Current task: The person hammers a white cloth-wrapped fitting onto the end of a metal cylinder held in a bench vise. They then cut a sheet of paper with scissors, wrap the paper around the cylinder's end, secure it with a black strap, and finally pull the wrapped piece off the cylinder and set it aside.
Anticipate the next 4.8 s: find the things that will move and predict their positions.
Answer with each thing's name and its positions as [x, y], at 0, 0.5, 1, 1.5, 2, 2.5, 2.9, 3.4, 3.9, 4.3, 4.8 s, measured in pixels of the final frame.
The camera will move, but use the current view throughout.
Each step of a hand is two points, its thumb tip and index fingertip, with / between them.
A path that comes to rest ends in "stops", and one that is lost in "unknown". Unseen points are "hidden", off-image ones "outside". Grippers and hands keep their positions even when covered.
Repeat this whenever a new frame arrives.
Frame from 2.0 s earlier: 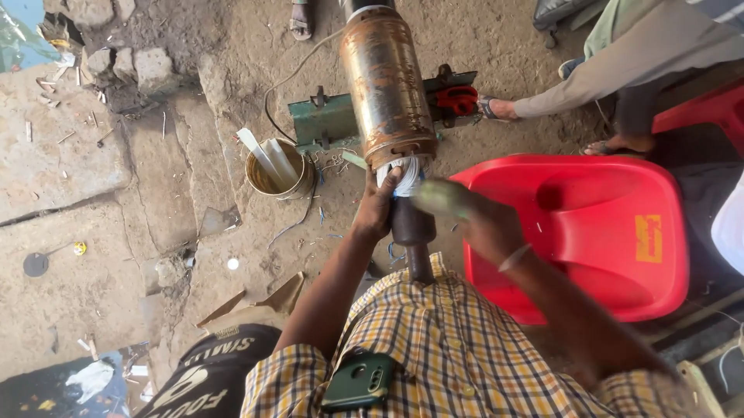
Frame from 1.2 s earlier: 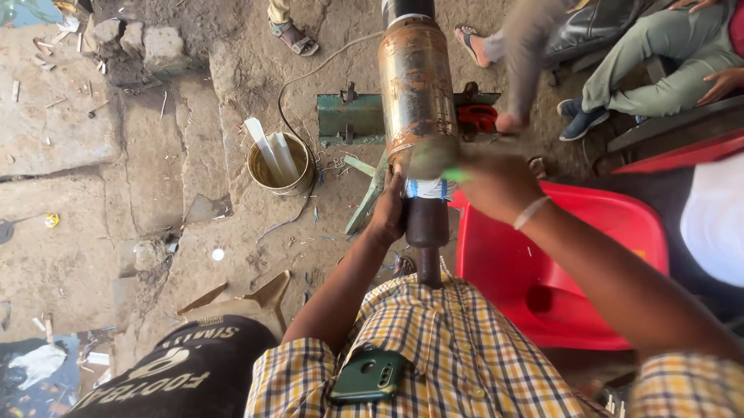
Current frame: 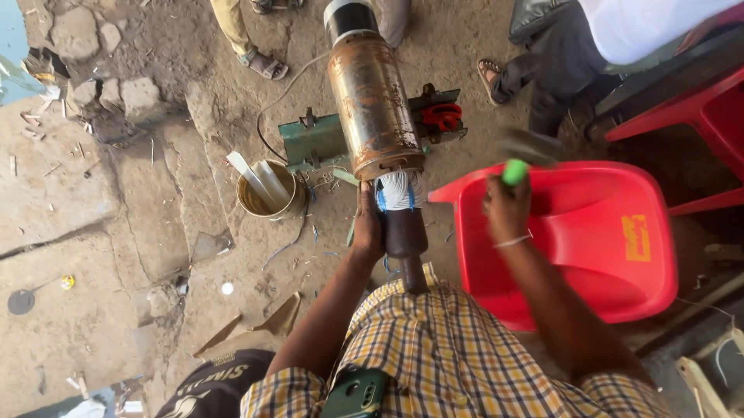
hammer with green handle: [521, 160] [413, 186] [374, 196] [391, 207] [447, 150] [406, 157] [375, 156] [395, 69] [539, 40] [582, 85] [431, 115]
left hand: [361, 186]/[376, 173] [341, 174]/[384, 165] [332, 179]/[359, 175] [354, 199]/[307, 187] [365, 156]/[391, 149] [372, 151]/[411, 147] [369, 146]/[408, 137] [372, 135]/[413, 123] [382, 131]/[417, 126] [385, 132]/[413, 128] [382, 132]/[410, 129]
right hand: [473, 191]/[481, 184] [392, 196]/[404, 154] [353, 213]/[365, 171] [374, 200]/[356, 191] [429, 163]/[435, 151] [435, 159]/[416, 134] [405, 153]/[381, 137] [421, 92]/[411, 64] [498, 83]/[515, 54] [517, 97]/[533, 72] [442, 127]/[444, 103]

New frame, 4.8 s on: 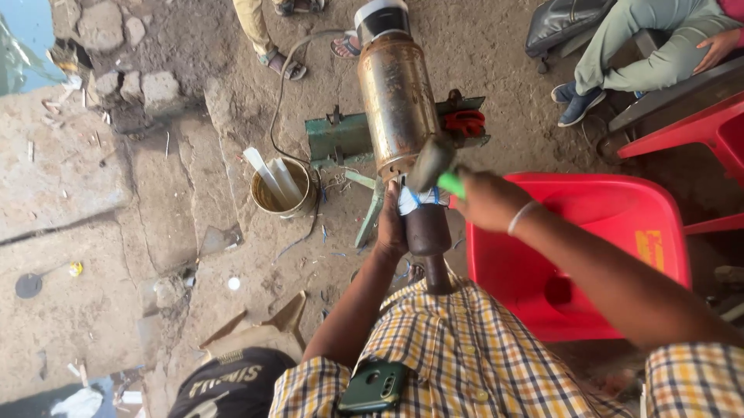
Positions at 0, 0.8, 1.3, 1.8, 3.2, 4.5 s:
hammer with green handle: [442, 174] [514, 222] [514, 228] [630, 177] [520, 206] [442, 205]
left hand: [389, 183]/[419, 178] [429, 228]/[410, 196] [452, 238]/[428, 191] [415, 210]/[396, 190] [466, 175]/[451, 151] [448, 207]/[446, 212]
right hand: [452, 187]/[456, 163] [497, 244]/[504, 239] [498, 252]/[504, 248] [593, 195]/[607, 192] [514, 232]/[518, 229] [503, 159]/[514, 124]

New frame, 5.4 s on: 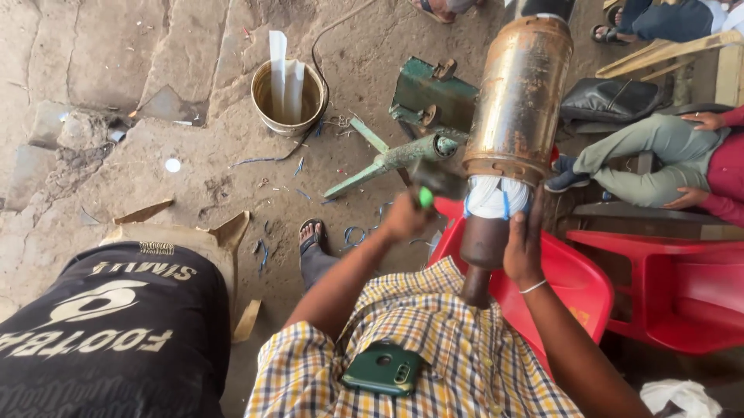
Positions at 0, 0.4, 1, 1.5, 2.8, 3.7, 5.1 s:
hammer with green handle: [432, 188] [380, 177] [351, 179] [378, 228] [374, 212] [501, 258] [421, 210]
left hand: [435, 203]/[433, 202] [407, 190]/[410, 194] [365, 183]/[365, 192] [404, 234]/[403, 237] [394, 213]/[396, 215] [457, 291]/[480, 258] [435, 182]/[430, 95]
right hand: [519, 213]/[541, 184] [501, 220]/[522, 191] [486, 218]/[510, 191] [483, 222]/[507, 195] [487, 222]/[511, 194] [491, 268]/[474, 251] [419, 210]/[428, 202]

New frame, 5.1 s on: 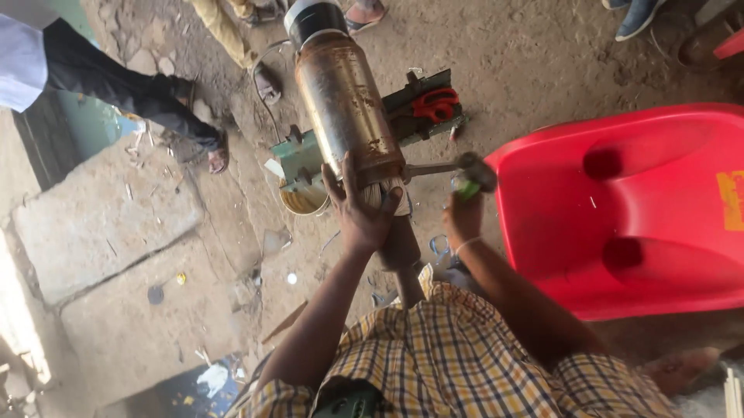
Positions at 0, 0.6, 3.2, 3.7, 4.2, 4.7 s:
hammer with green handle: [471, 181] [409, 206] [612, 411] [612, 411] hidden hidden
orange-handled scissors: [431, 107] [431, 107] [431, 107] [431, 107] [431, 107] [465, 46]
right hand: [441, 197]/[445, 185] [393, 216]/[383, 218] outside outside outside outside

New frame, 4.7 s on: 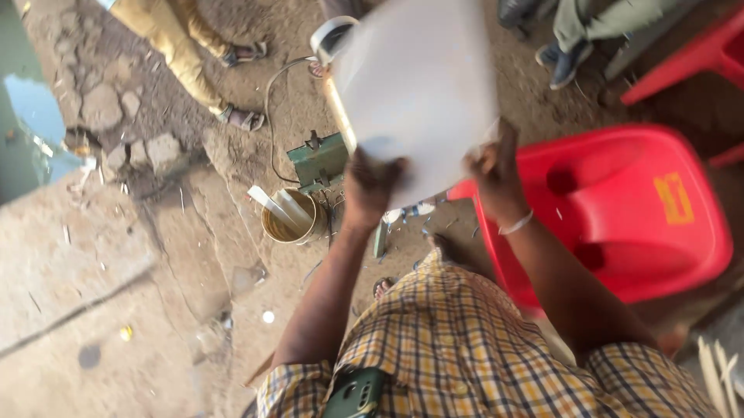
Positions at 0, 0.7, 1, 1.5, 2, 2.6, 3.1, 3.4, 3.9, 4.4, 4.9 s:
translucent white paper sheet: [416, 99] [372, 130] [344, 112] [443, 173] [461, 179] [466, 170] [467, 172] [469, 173] [427, 139] [350, 79] [366, 79]
orange-handled scissors: [430, 125] [439, 115] [507, 87] [496, 82] [474, 107] [433, 130] [434, 134] [434, 135] [380, 69] [438, 158] [411, 149]
left hand: [405, 161]/[392, 140] [373, 175]/[355, 158] [352, 141]/[323, 124] [411, 170]/[423, 135] [426, 198]/[418, 201] [427, 199]/[436, 208] [428, 202]/[435, 213] [430, 204]/[436, 214] [420, 176]/[422, 169] [370, 109]/[365, 113] [387, 113]/[390, 113]
right hand: [465, 156]/[494, 115] [449, 117]/[447, 111] [517, 100]/[511, 91] [485, 127]/[488, 100] [471, 148]/[474, 129] [457, 156]/[450, 141] [455, 159]/[448, 144] [456, 161]/[449, 146] [397, 96]/[380, 51] [455, 179]/[445, 190] [415, 162]/[420, 181]

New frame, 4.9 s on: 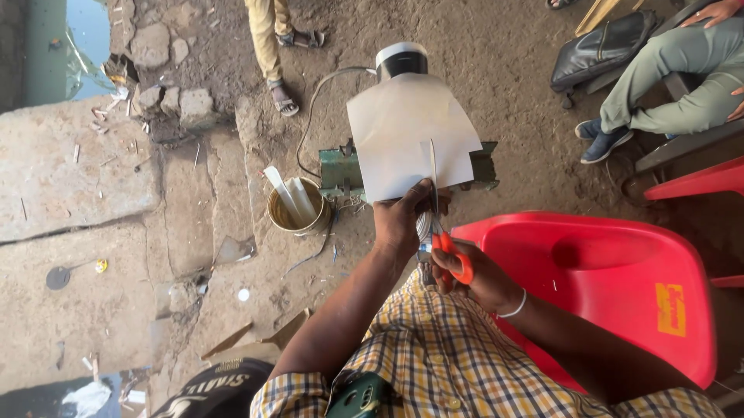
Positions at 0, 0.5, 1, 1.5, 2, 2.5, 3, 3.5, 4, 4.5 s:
translucent white paper sheet: [413, 137] [411, 140] [407, 142] [409, 136] [423, 158] [412, 160] [425, 156] [421, 169] [425, 174] [409, 166]
orange-handled scissors: [439, 230] [441, 235] [441, 242] [441, 238] [449, 237] [453, 243] [445, 231] [451, 227] [438, 198] [429, 178]
left hand: [425, 182]/[428, 182] [426, 190]/[427, 188] [388, 151]/[368, 132] [400, 168]/[364, 136] [390, 151]/[377, 135] [395, 174]/[376, 142] [395, 175]/[386, 145] [401, 180]/[389, 154] [387, 156]/[378, 128] [380, 146]/[370, 126]
right hand: [439, 248]/[438, 267] [438, 256]/[438, 269] [441, 268]/[446, 281] [444, 265]/[447, 281] [450, 265]/[451, 278] [450, 261]/[452, 278] [449, 256]/[441, 271] [448, 258]/[445, 272] [442, 241]/[432, 243] [415, 218]/[407, 211]

